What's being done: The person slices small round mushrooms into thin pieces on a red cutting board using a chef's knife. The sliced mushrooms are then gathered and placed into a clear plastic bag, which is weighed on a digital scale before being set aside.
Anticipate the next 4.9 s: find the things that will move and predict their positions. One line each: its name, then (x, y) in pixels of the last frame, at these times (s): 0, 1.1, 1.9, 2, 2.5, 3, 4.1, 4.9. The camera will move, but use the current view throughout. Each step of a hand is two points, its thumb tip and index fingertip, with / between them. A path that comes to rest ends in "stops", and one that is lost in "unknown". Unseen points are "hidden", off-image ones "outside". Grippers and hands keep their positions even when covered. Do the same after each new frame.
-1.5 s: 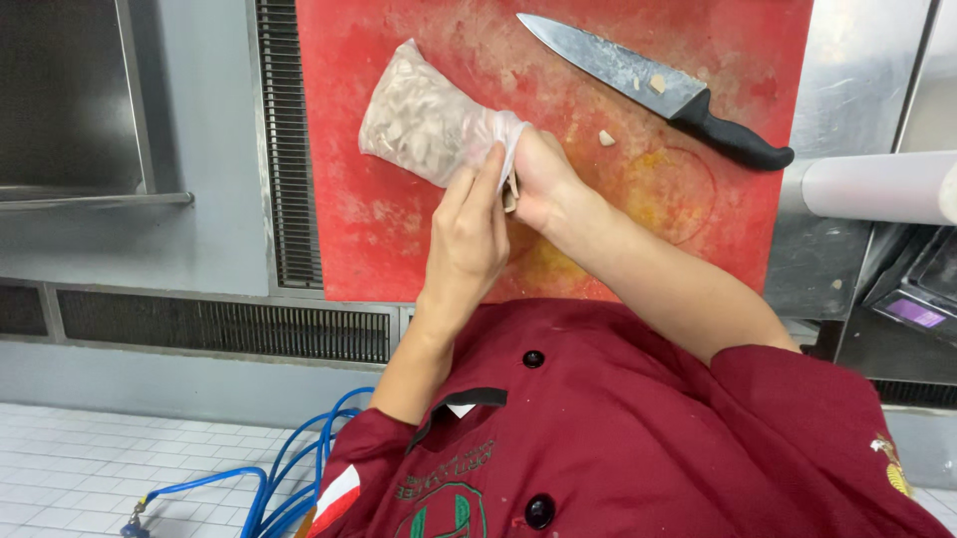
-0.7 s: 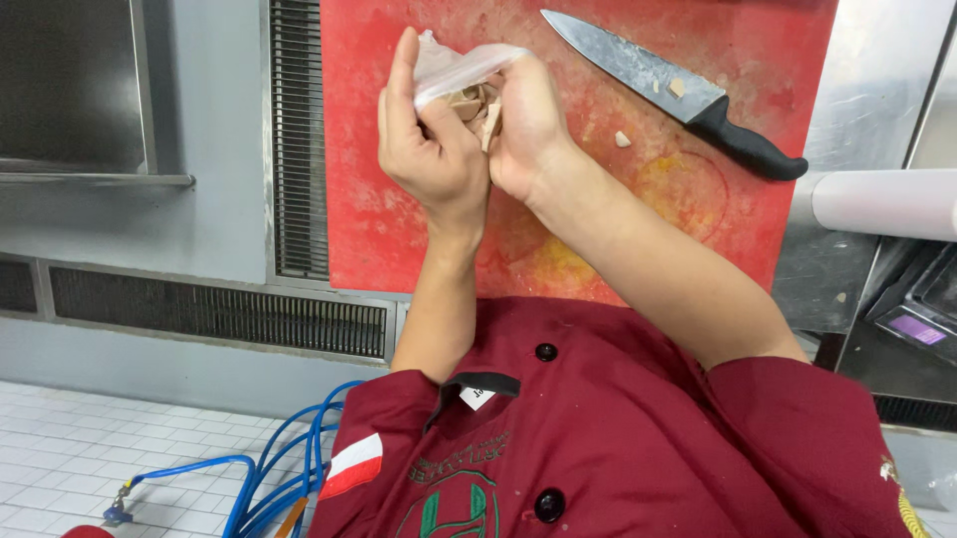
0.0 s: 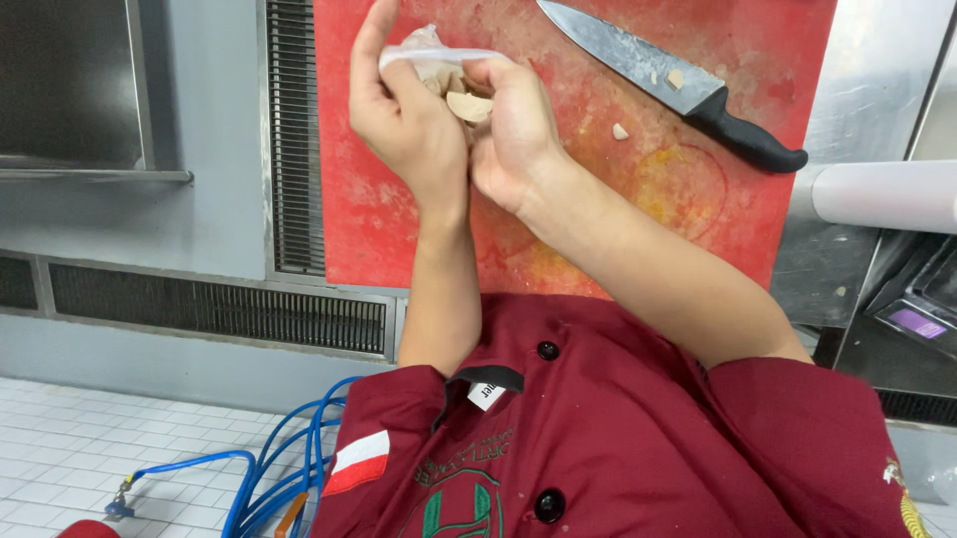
clear plastic bag of mushroom slices: (437, 67) (438, 94) (431, 109) (433, 111) (438, 95) (440, 64) (627, 332) (840, 223)
handful of mushroom slices: (468, 105) (563, 192) (599, 206) (603, 207) (616, 212) (500, 132) hidden hidden
left hand: (388, 56)/(383, 2) (356, 67)/(358, 16) (348, 72)/(367, 15) (362, 69)/(380, 11) (374, 47)/outside (474, 92)/(499, 39) (694, 286)/(706, 290) (816, 201)/(861, 212)
right hand: (471, 70)/(436, 65) (523, 63)/(531, 53) (544, 253)/(544, 235) (536, 251)/(551, 245) (661, 136)/(649, 186) (513, 96)/(501, 97) (613, 437)/(759, 298) (720, 237)/(784, 227)

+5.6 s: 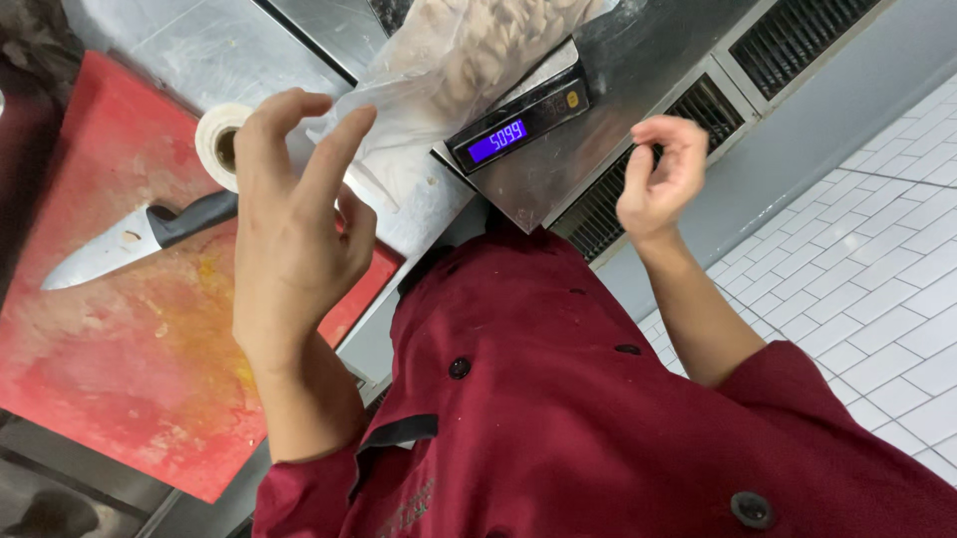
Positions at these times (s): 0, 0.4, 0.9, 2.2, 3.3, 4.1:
clear plastic bag of mushroom slices: (471, 57) (471, 57) (471, 57) (653, 309) (167, 97) (167, 97)
black-handled chef's knife: (138, 236) (138, 236) (138, 236) (138, 236) (101, 238) (139, 254)
left hand: (339, 195)/(358, 120) (329, 220)/(355, 144) (351, 184)/(371, 121) (558, 328)/(580, 278) outside outside
right hand: (642, 144)/(653, 126) (681, 129)/(696, 112) (674, 137)/(688, 119) (525, 204)/(484, 216) (219, 211)/(167, 194) (233, 259)/(191, 233)

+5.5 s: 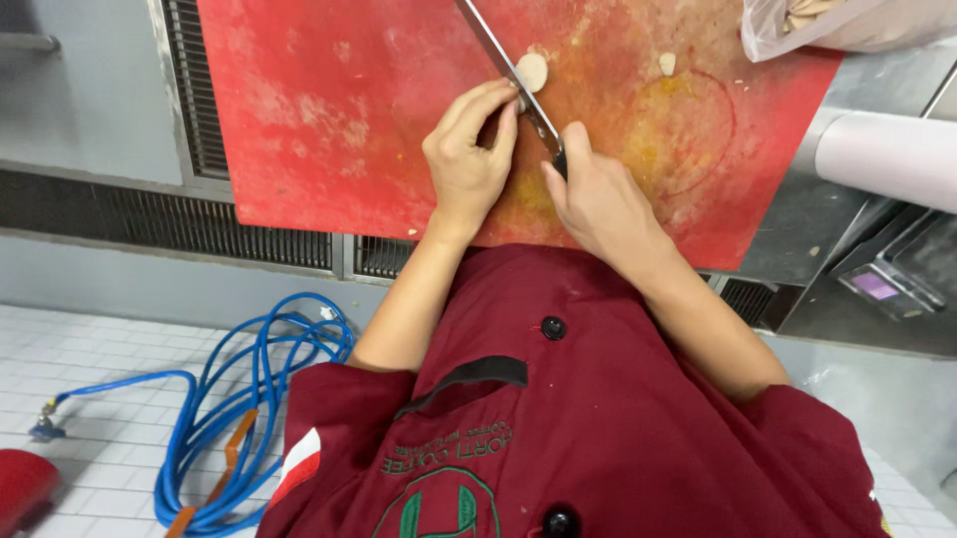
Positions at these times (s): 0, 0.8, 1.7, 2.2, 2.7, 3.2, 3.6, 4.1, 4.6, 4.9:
black-handled chef's knife: (523, 90) (543, 80) (525, 66) (536, 88) (541, 91) (675, 60) (709, 118) (622, 101) (552, 97) (547, 96)
small round mushroom: (523, 82) (525, 93) (532, 97) (533, 93) (536, 88) (570, 93) (534, 90) (486, 86) (514, 121) (514, 116)
left hand: (510, 101)/(505, 84) (517, 107)/(520, 93) (521, 103)/(523, 89) (521, 98)/(523, 86) (521, 100)/(524, 88) (562, 62)/(566, 42) outside (487, 92)/(479, 62) (504, 125)/(508, 111) (502, 119)/(506, 108)
right hand: (544, 167)/(571, 151) (566, 173)/(595, 154) (546, 157)/(574, 133) (558, 177)/(590, 153) (561, 183)/(595, 167) (626, 157)/(652, 149) (639, 195)/(659, 192) (588, 179)/(614, 166) (536, 177)/(561, 162) (532, 179)/(558, 165)

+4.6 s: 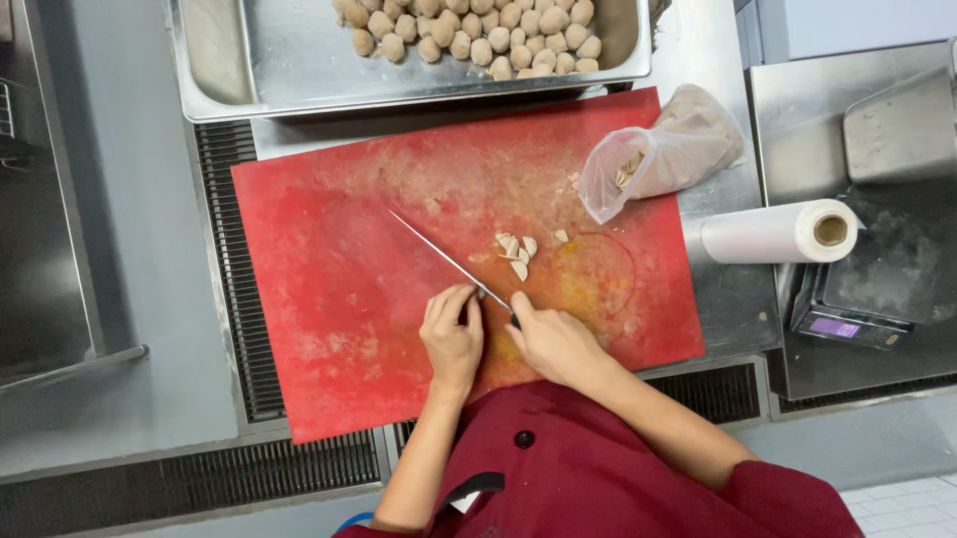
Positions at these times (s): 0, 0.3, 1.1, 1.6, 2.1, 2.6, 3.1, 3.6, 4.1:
black-handled chef's knife: (476, 281) (475, 283) (479, 270) (473, 260) (530, 234) (554, 234) (522, 297) (526, 280) (528, 273)
pile of mushroom slices: (516, 253) (516, 253) (516, 253) (516, 253) (523, 253) (542, 236) stops
left hand: (473, 296)/(472, 287) (470, 293)/(470, 285) (470, 279)/(468, 272) (470, 277)/(466, 269) (494, 277)/(494, 271) (462, 59)/(461, 41) (537, 32)/(511, 26) outside outside
right hand: (507, 325)/(523, 309) (504, 327)/(520, 312) (505, 323)/(524, 305) (499, 313)/(518, 296) (554, 297)/(572, 283) (588, 286)/(599, 269) (557, 337)/(561, 314) (568, 327)/(571, 305) (568, 324)/(574, 302)

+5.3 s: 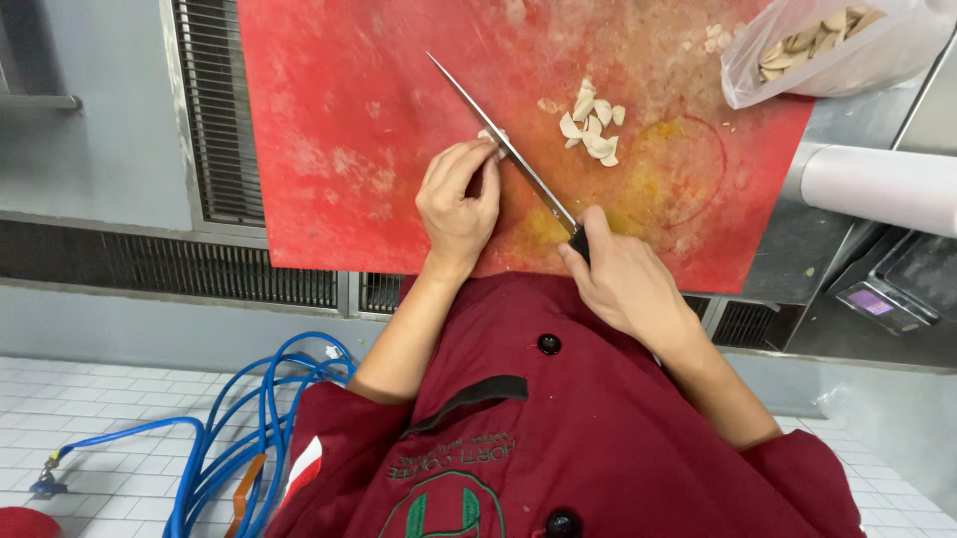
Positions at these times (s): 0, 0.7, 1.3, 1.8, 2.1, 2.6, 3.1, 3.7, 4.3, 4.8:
black-handled chef's knife: (532, 176) (534, 129) (501, 113) (493, 112) (491, 107) (500, 114) (515, 120) (573, 155) (579, 143) (502, 125)
small round mushroom: (495, 142) (497, 130) (504, 130) (504, 133) (500, 133) (501, 134) (512, 143) (483, 90) (496, 158) (499, 144)
pile of mushroom slices: (592, 124) (592, 124) (592, 124) (592, 124) (592, 124) (592, 124) (592, 124) (592, 124) (612, 115) (594, 103)
left hand: (491, 156)/(491, 144) (495, 141)/(494, 128) (497, 143)/(494, 128) (492, 140)/(489, 127) (491, 136)/(487, 123) (487, 134)/(484, 126) (501, 139)/(499, 129) (492, 87)/(484, 72) (494, 165)/(493, 148) (493, 152)/(492, 142)
right hand: (565, 246)/(589, 225) (552, 195)/(576, 180) (519, 179)/(547, 163) (508, 177)/(531, 154) (504, 178)/(529, 157) (519, 180)/(547, 163) (529, 183)/(553, 166) (583, 229)/(605, 214) (587, 211)/(610, 198) (528, 201)/(556, 186)

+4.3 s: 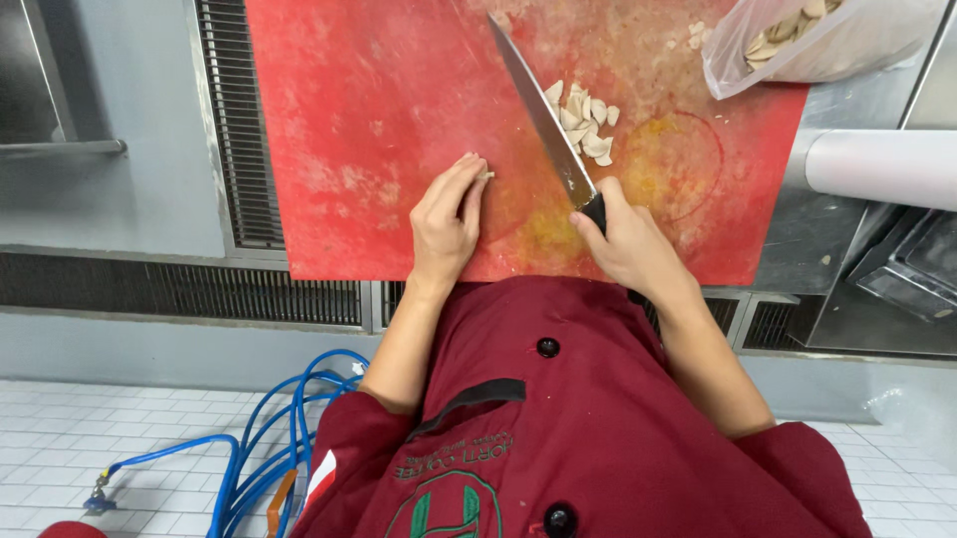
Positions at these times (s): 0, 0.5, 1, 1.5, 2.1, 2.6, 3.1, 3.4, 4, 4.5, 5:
black-handled chef's knife: (562, 152) (486, 142) (482, 144) (489, 147) (490, 149) (485, 135) (549, 119) (543, 158) (573, 160) (576, 158) (572, 144)
small round mushroom: (483, 173) (484, 160) (490, 158) (490, 157) (491, 156) (493, 155) hidden hidden hidden hidden hidden
pile of mushroom slices: (583, 123) (559, 113) (559, 113) (559, 113) (559, 113) (559, 113) (583, 122) (592, 124) stops
left hand: (481, 180)/(479, 163) (479, 167)/(477, 158) (480, 167)/(480, 154) (478, 162)/(478, 151) (478, 162)/(476, 151) (481, 156)/(477, 147) (489, 126)/(494, 114) outside outside outside (516, 74)/(538, 43)
right hand: (576, 217)/(598, 203) (517, 211)/(543, 195) (500, 200)/(524, 181) (506, 208)/(531, 189) (503, 207)/(530, 190) (498, 200)/(525, 183) (560, 198)/(579, 173) (562, 219)/(580, 208) (582, 209)/(591, 197) (587, 208)/(597, 202) (584, 204)/(590, 190)

